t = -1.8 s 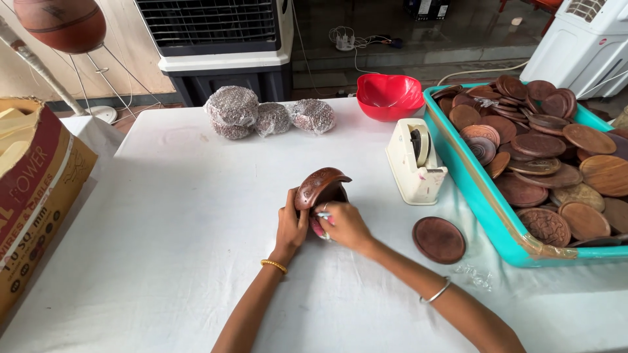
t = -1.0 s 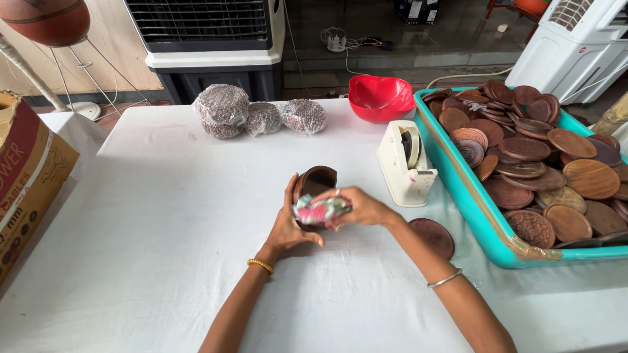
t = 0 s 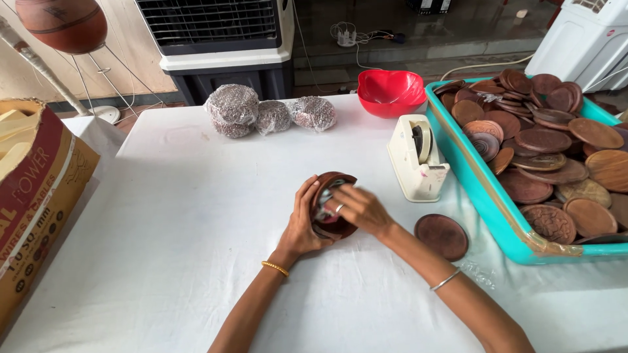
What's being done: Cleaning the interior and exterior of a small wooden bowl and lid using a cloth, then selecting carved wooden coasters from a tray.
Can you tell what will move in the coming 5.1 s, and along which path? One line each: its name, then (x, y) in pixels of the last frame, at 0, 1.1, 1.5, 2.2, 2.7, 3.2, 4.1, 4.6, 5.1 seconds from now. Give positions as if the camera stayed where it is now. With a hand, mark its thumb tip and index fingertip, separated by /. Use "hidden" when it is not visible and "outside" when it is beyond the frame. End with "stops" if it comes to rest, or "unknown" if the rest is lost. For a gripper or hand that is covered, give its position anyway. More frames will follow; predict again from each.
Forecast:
floral cloth: (329, 199) (329, 209) (326, 212) (332, 229) (339, 197) (334, 208) (337, 203) (333, 201) (340, 217)
right hand: (334, 206)/(329, 202) (346, 210)/(335, 199) (333, 224)/(329, 221) (330, 222)/(332, 214) (342, 203)/(343, 185) (341, 222)/(329, 210) (341, 225)/(331, 201) (335, 214)/(336, 201) (334, 220)/(344, 195)

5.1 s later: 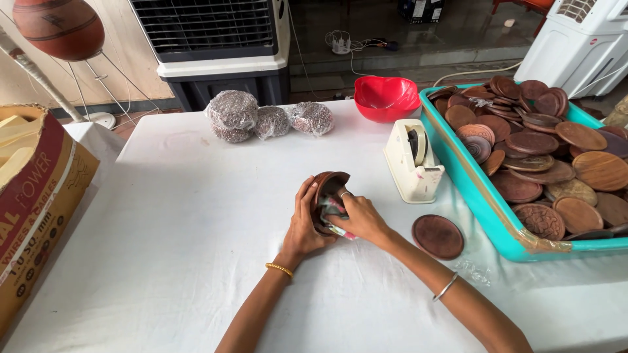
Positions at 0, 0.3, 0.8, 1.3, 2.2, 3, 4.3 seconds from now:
floral cloth: (336, 215) (332, 202) (336, 220) (338, 206) (329, 214) (335, 212) (341, 205)
right hand: (329, 218)/(339, 193) (332, 213)/(326, 213) (333, 218)/(336, 199) (345, 192)/(337, 191) (339, 222)/(328, 205) (331, 202)/(336, 189) (353, 210)/(352, 193)

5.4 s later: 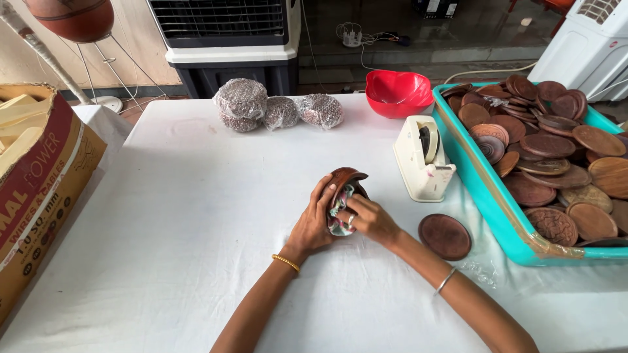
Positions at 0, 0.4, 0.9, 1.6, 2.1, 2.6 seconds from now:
notched wooden bowl: (344, 198) (344, 198) (345, 196) (328, 189) (329, 191) (332, 193)
floral cloth: (341, 210) (356, 191) (345, 216) (383, 167) (371, 171) (385, 167)
left hand: (351, 232)/(334, 183) (353, 229)/(335, 180) (345, 230)/(339, 184) (344, 218)/(300, 171) (343, 217)/(302, 177) (342, 219)/(307, 179)
right hand: (342, 215)/(340, 213) (365, 200)/(360, 185) (345, 216)/(351, 214) (391, 179)/(390, 166) (391, 191)/(384, 179) (369, 205)/(380, 186)

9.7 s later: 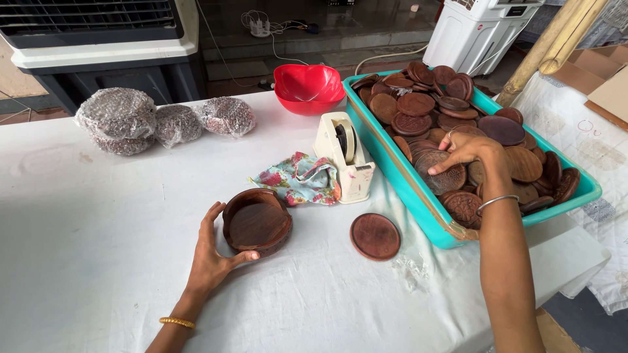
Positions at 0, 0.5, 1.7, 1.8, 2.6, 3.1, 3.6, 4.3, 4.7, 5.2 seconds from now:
dark brown carved coaster: (441, 171) (438, 152) (263, 217) (262, 221) (263, 224) (263, 224) (263, 224) hidden hidden hidden
pinkish-brown wooden coaster: hidden hidden (445, 171) (445, 171) (445, 171) (448, 160) (323, 158) (265, 222) stops
left hand: (259, 258)/(224, 205) (258, 257)/(222, 205) (196, 218)/(174, 201) (195, 218)/(177, 202) (254, 259)/(249, 229) (258, 258)/(253, 228) (255, 261)/(244, 227) (255, 259)/(243, 226) (258, 256)/(246, 224) (260, 261)/(249, 228)
right hand: (434, 173)/(445, 148) (435, 145)/(441, 133) (266, 200)/(276, 199) (265, 206)/(278, 198) (453, 153)/(477, 145) (453, 154)/(471, 147) (343, 146)/(344, 144) (318, 177)/(324, 162) (453, 126)/(486, 110) (431, 165)/(449, 142)

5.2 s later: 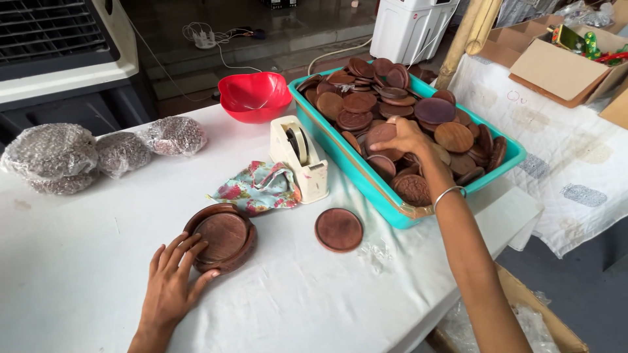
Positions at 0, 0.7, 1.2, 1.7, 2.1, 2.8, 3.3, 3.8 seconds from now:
orange-brown wooden coaster: (386, 140) (411, 122) (386, 148) stops
purple wooden coaster: (435, 110) (435, 110) (435, 110) (433, 100) (414, 81) (383, 139) (379, 138) (396, 107)
right hand: (372, 150)/(386, 125) (412, 99)/(420, 103) (455, 87)/(467, 81) (424, 111)/(458, 88) (427, 67)/(431, 66) (372, 125)/(378, 126) (371, 128)/(380, 117) (393, 95)/(395, 97)

